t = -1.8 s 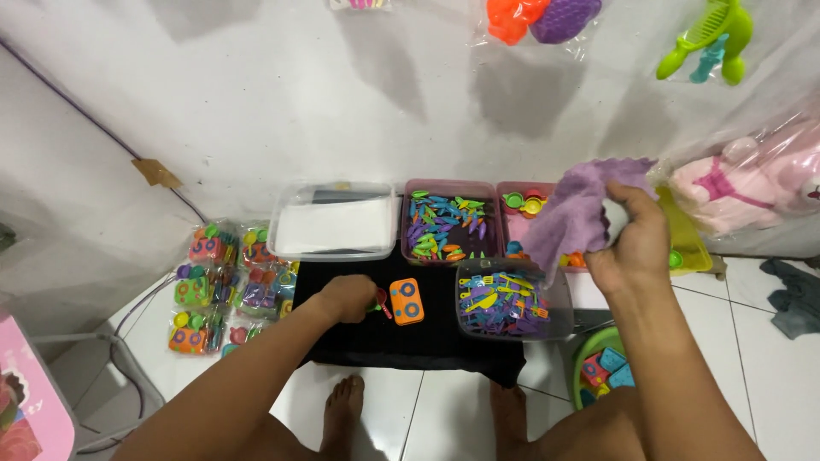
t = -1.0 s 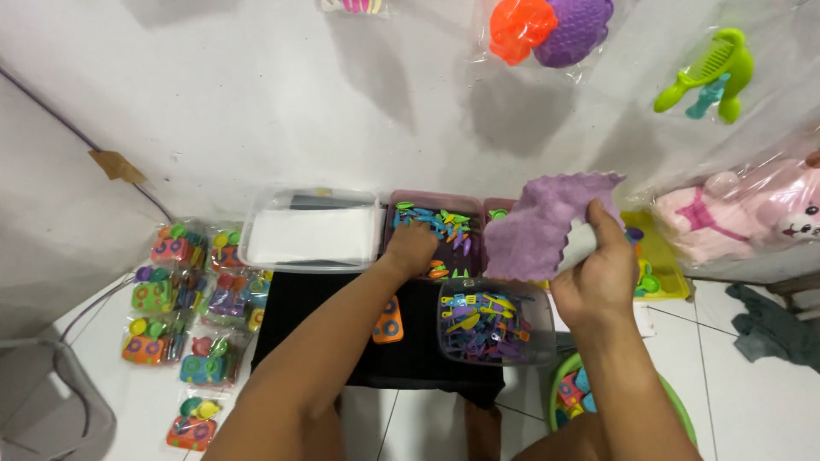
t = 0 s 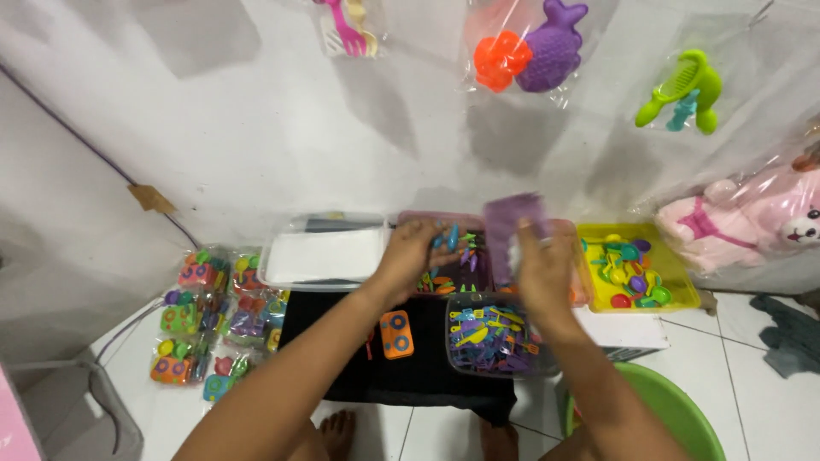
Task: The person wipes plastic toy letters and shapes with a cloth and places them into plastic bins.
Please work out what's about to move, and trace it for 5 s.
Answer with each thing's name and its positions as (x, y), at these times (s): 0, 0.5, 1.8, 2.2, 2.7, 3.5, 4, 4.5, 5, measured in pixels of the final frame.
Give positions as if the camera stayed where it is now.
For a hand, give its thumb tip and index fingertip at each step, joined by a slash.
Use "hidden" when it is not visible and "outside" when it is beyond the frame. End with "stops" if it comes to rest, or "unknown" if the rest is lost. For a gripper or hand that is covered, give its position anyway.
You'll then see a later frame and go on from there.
purple and grey cloth: (512, 233) (394, 247) (416, 276) (420, 282) (422, 286) (425, 290) (423, 282) (419, 272) (404, 285)
small blue plastic toy pieces: (447, 239) hidden (404, 260) (405, 261) (407, 263) (405, 265) (404, 260) (402, 256) (406, 251)
left hand: (447, 221)/(449, 225) (379, 233)/(396, 218) (405, 272)/(409, 252) (409, 268)/(415, 248) (408, 269)/(416, 249) (403, 266)/(414, 245) (411, 271)/(419, 252) (399, 259)/(409, 238) (390, 244)/(412, 231)
right hand: (507, 223)/(501, 222) (400, 279)/(385, 234) (415, 257)/(424, 242) (421, 264)/(424, 244) (427, 253)/(431, 245) (428, 254)/(429, 244) (424, 260)/(429, 247) (430, 251)/(419, 235) (407, 263)/(402, 251)

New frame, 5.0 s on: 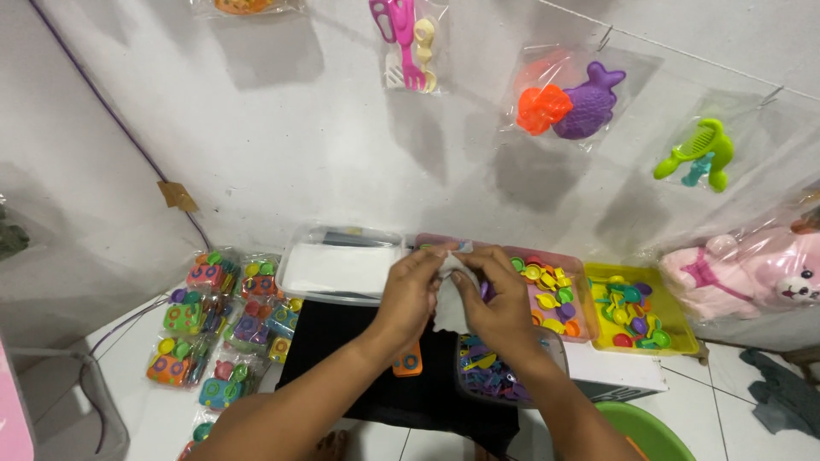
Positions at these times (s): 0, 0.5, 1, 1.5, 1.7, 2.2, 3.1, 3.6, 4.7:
purple and grey cloth: (451, 292) (454, 290) (452, 293) (455, 292) (459, 291) (467, 286) (470, 306) (473, 306) (478, 292)
small blue plastic toy pieces: (452, 261) (458, 257) (465, 252) (466, 248) (454, 258) hidden hidden hidden (420, 251)
left hand: (444, 252)/(461, 243) (445, 247)/(462, 240) (443, 251)/(464, 246) (437, 246)/(460, 245) (445, 254)/(453, 239) (456, 267)/(463, 249) (467, 271)/(480, 256) (461, 278)/(470, 263) (406, 245)/(417, 234)
right hand: (454, 272)/(453, 260) (460, 271)/(454, 260) (464, 270)/(459, 264) (469, 268)/(462, 264) (469, 271)/(467, 263) (460, 266)/(472, 261) (478, 262)/(487, 268) (468, 264)/(486, 267) (516, 254)/(514, 253)

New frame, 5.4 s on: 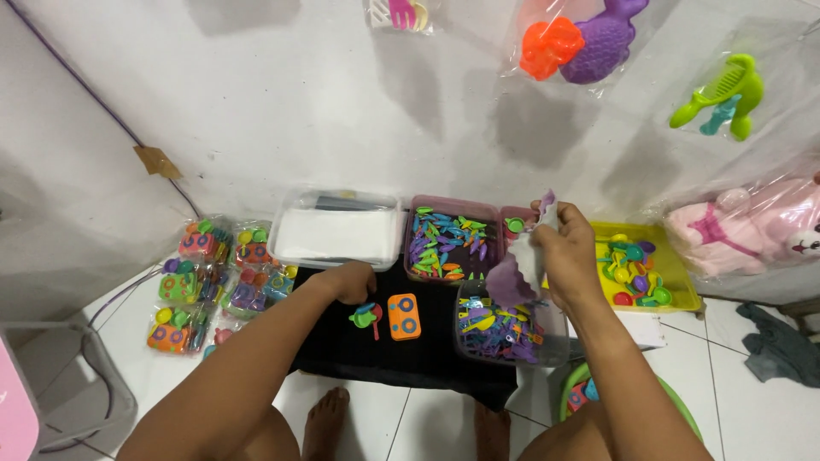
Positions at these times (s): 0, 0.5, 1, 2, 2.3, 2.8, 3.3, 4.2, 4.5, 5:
purple and grey cloth: (520, 262) (516, 250) (523, 257) (563, 248) (551, 248) (554, 268) (546, 257) (559, 258) (551, 262) (540, 263)
left hand: (363, 292)/(375, 292) (381, 289)/(378, 287) (431, 269)/(430, 263) (446, 273)/(442, 260) (447, 274)/(447, 264) (462, 234)/(451, 244) (439, 227)/(440, 223) (443, 238)/(440, 240) (458, 245)/(461, 244) (453, 233)/(447, 231)
right hand: (533, 237)/(535, 208) (547, 218)/(539, 197) (536, 238)/(551, 203) (597, 229)/(611, 209) (591, 232)/(600, 209) (570, 215)/(588, 207) (594, 212)/(580, 206) (591, 226)/(585, 204) (582, 224)/(574, 208) (573, 227)/(561, 214)

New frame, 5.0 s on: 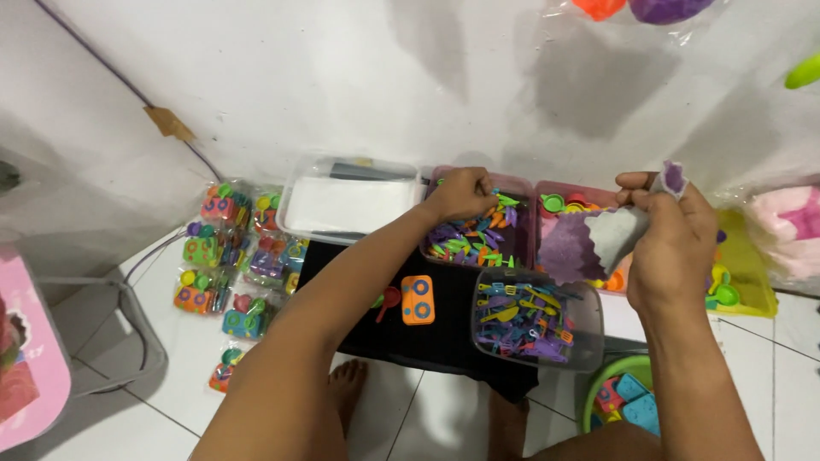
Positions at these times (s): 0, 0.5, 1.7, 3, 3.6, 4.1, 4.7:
purple and grey cloth: (592, 241) (585, 241) (592, 239) (585, 248) (529, 212) (482, 191) (496, 203)
small yellow plastic toy pieces: hidden hidden hidden (489, 186) (502, 195) (480, 194) (454, 193)
left hand: (492, 199)/(485, 196) (480, 202)/(485, 205) (460, 219)/(467, 215) (485, 189)/(474, 191) (493, 201)/(493, 195) (476, 187)/(480, 183) (462, 200)/(461, 174)
right hand: (640, 200)/(625, 183) (631, 194)/(613, 185) (635, 193)/(617, 182) (628, 188)/(610, 184) (578, 170)/(546, 171) (472, 204)/(472, 187) (507, 170)/(512, 169)

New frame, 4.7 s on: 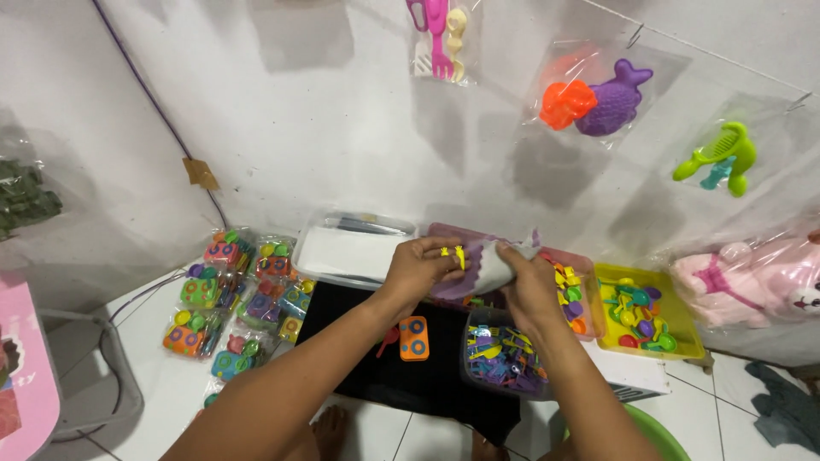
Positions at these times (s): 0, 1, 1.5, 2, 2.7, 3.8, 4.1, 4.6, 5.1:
purple and grey cloth: (484, 266) (463, 253) (450, 249) (456, 255) (450, 234) (464, 276) (466, 277) (470, 276) (487, 266)
small yellow plastic toy pieces: (455, 256) hidden hidden hidden hidden hidden hidden (459, 274) (468, 267)
left hand: (462, 261)/(459, 242) (466, 235)/(452, 236) (444, 234)/(439, 229) (438, 217)/(451, 232) (444, 243)/(452, 245) (458, 258)/(460, 266) (461, 248)/(461, 253) (459, 257)/(472, 253) (469, 264)/(478, 247)
right hand: (493, 240)/(496, 240) (439, 296)/(444, 269) unknown

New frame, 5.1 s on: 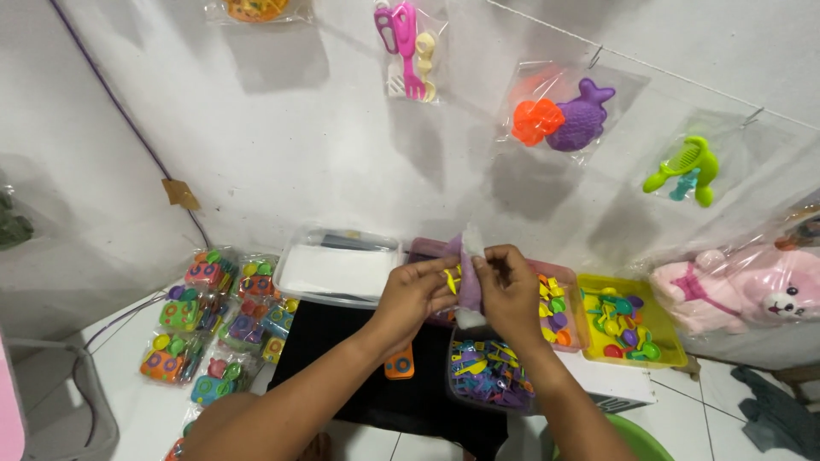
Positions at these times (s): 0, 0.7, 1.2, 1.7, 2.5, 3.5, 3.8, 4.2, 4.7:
purple and grey cloth: (470, 278) (442, 278) (440, 281) (445, 285) (450, 289) (468, 264) (453, 287) (457, 290) (461, 292)
left hand: (452, 276)/(461, 260) (435, 279)/(437, 287) (439, 267)/(434, 271) (447, 269)/(452, 270) (452, 278)/(468, 274) (436, 267)/(447, 259) (444, 281)/(458, 277) (450, 281)/(470, 275) (453, 286)/(464, 291)
right hand: (477, 259)/(480, 260) (443, 285)/(450, 277) (450, 286)/(451, 283) (458, 284)/(465, 276) (458, 283)/(461, 278) (487, 268)/(487, 267) (460, 276)/(466, 273) stops

